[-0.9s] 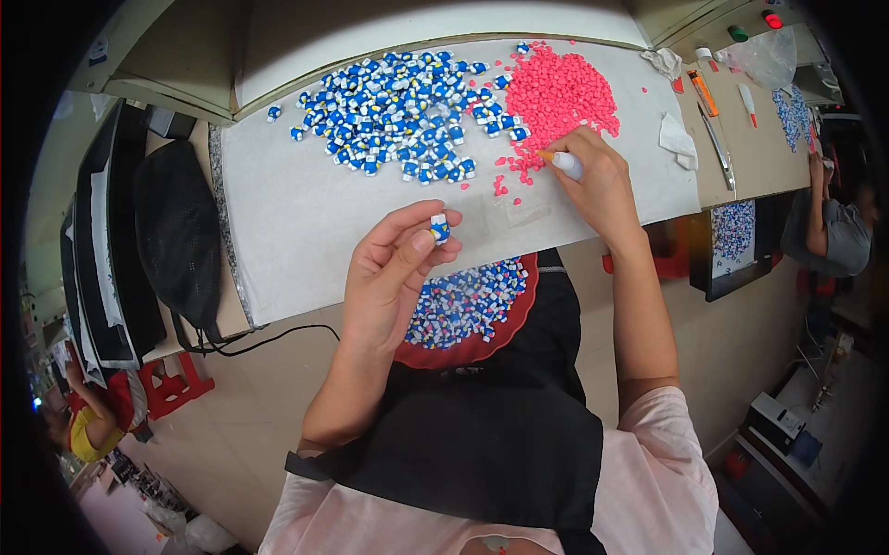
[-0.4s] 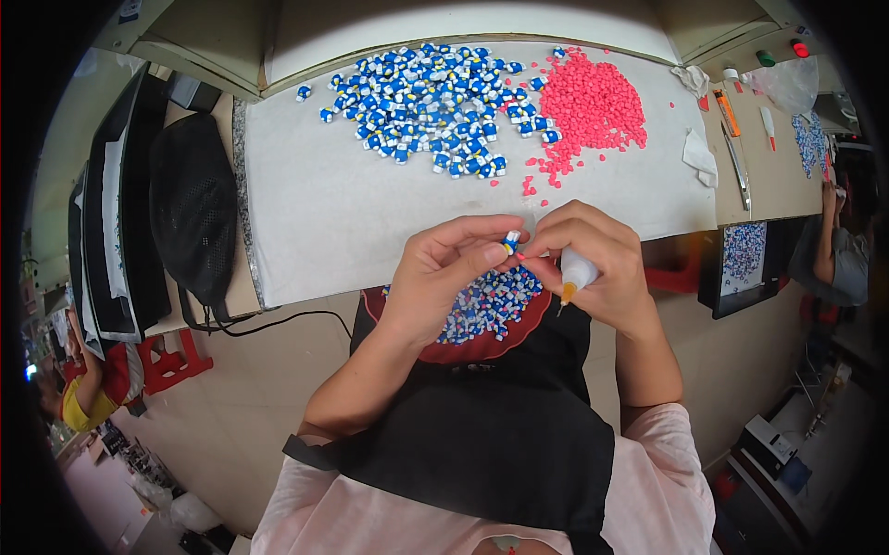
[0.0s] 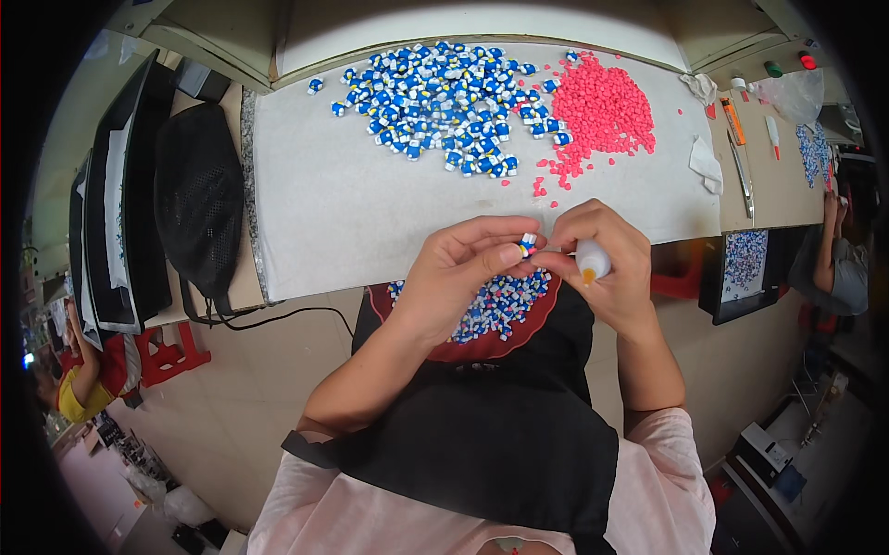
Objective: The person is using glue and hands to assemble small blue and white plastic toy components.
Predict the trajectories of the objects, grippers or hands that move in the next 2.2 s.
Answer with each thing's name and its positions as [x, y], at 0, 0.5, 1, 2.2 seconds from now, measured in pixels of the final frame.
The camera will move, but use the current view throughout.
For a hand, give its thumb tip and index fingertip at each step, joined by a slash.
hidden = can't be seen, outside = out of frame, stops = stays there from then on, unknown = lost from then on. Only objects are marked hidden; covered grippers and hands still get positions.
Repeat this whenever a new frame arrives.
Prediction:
white glue bottle with orange nozzle: [592, 259] [558, 292] [619, 261] [617, 332]
small blue and white toy figure: [526, 246] [530, 245] [363, 201] [368, 196]
left hand: [515, 251]/[533, 226] [514, 243]/[535, 223] [373, 204]/[378, 180] [529, 261]/[539, 225]
right hand: [539, 265]/[555, 240] [528, 258]/[539, 233] [576, 246]/[609, 209] [569, 352]/[636, 322]

